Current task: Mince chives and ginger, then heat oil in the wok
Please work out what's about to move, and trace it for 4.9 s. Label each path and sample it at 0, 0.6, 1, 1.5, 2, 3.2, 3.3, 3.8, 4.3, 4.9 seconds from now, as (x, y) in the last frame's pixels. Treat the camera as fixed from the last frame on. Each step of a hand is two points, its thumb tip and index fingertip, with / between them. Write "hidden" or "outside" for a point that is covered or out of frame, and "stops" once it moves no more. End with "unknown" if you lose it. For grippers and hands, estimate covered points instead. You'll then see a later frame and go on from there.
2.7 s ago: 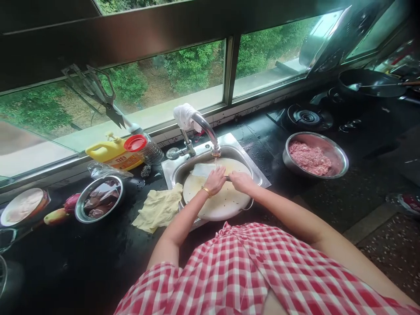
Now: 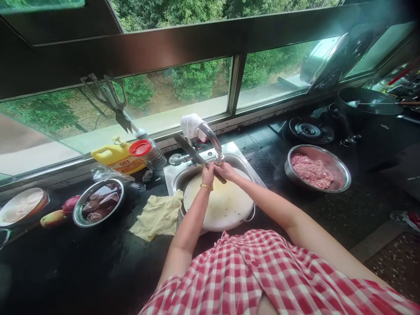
cleaver with black handle: (197, 156) (217, 169) (237, 155) (254, 177) (265, 179) (270, 180) stops
round white cutting board: (219, 200) (219, 200) (219, 200) (219, 200) (219, 200) (222, 200) (221, 200) (224, 204) (225, 208) (234, 205)
left hand: (213, 163)/(214, 163) (222, 165)/(223, 164) (224, 161)/(226, 166) (243, 198)/(246, 191) (210, 178)/(209, 175) (216, 170)/(217, 173) (219, 166)/(221, 170) (264, 220)/(269, 210) (201, 189)/(197, 188) (211, 174)/(210, 174)
right hand: (214, 167)/(212, 169) (224, 178)/(220, 175) (254, 171)/(255, 169) (270, 197)/(273, 194) (278, 203)/(280, 199) (254, 217)/(255, 222) (254, 217)/(255, 222) (256, 230)/(257, 233) (260, 251)/(261, 257) (271, 221)/(264, 220)

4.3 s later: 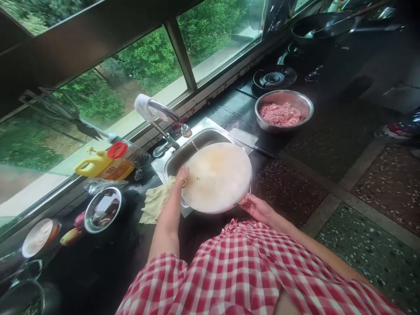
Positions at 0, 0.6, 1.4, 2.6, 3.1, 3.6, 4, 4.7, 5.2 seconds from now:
round white cutting board: (216, 178) (224, 172) (221, 175) (228, 177) (228, 178) (228, 180) (225, 181) stops
left hand: (189, 169)/(187, 170) (194, 153)/(194, 154) (198, 135)/(196, 142) (195, 134)/(195, 139) (225, 189)/(226, 177) (198, 140)/(204, 143) (214, 166)/(222, 167) (221, 172)/(221, 163) (205, 152)/(205, 150)
right hand: (246, 195)/(247, 199) (254, 171)/(249, 173) (242, 186)/(242, 184) (251, 190)/(252, 187) (252, 190)/(253, 188) (251, 191)/(251, 189) (251, 191)/(250, 189) (255, 192)/(255, 190) (254, 191)/(254, 190)

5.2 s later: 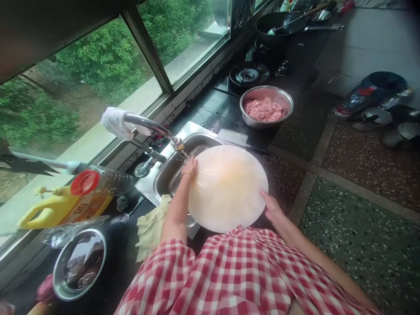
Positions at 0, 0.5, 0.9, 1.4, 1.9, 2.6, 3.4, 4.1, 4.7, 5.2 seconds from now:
left hand: (197, 160)/(196, 157) (188, 194)/(187, 194) (188, 143)/(191, 149) (213, 197)/(210, 185) (248, 196)/(250, 181) (186, 142)/(190, 149) (191, 166)/(186, 159) (211, 151)/(209, 147) (182, 162)/(185, 164) (230, 176)/(232, 172)

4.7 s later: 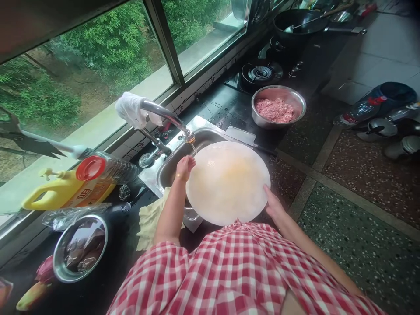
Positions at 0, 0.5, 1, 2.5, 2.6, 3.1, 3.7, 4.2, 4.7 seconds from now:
left hand: (188, 156)/(191, 159) (236, 174)/(238, 170) (209, 153)/(207, 145) (187, 172)/(191, 172) (190, 163)/(197, 169) (228, 151)/(224, 142) (209, 157)/(206, 149) (247, 196)/(245, 179) unknown

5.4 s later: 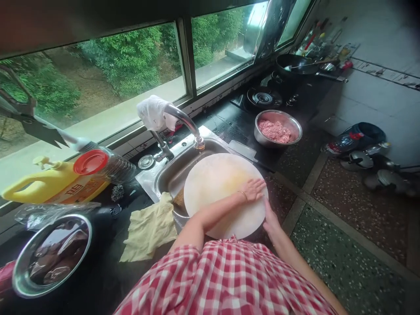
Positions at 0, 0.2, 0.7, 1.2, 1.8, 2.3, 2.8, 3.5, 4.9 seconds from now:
round white cutting board: (226, 195) (226, 195) (226, 196) (226, 196) (228, 240) outside outside hidden hidden
left hand: (262, 193)/(264, 183) (217, 164)/(215, 157) (252, 208)/(253, 194) (191, 177)/(193, 182) (162, 256)/(163, 251) outside unknown
right hand: (263, 199)/(257, 201) (263, 200)/(258, 201) (263, 201)/(257, 202) (261, 202)/(256, 203) (255, 213)/(252, 207) outside outside unknown

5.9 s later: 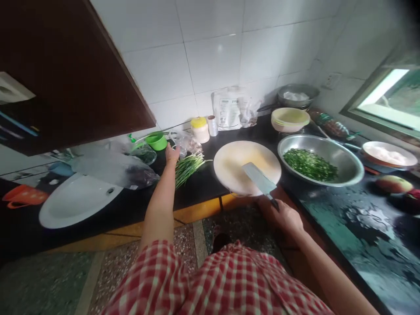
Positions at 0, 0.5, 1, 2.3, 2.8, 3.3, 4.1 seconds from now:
cleaver with black handle: (261, 180) (244, 162) (245, 165) (245, 165) (245, 165) (246, 161) hidden
clear plastic bag of ginger: (186, 144) (189, 146) (191, 146) (195, 142) (195, 134) (198, 132) hidden
small piece of ginger: hidden hidden hidden hidden (187, 139) (227, 151) hidden
right hand: (272, 209)/(274, 205) (228, 161)/(229, 164) (201, 141)/(203, 144) (206, 143)/(206, 145) (210, 138)/(210, 138) (259, 182)/(258, 183) unknown

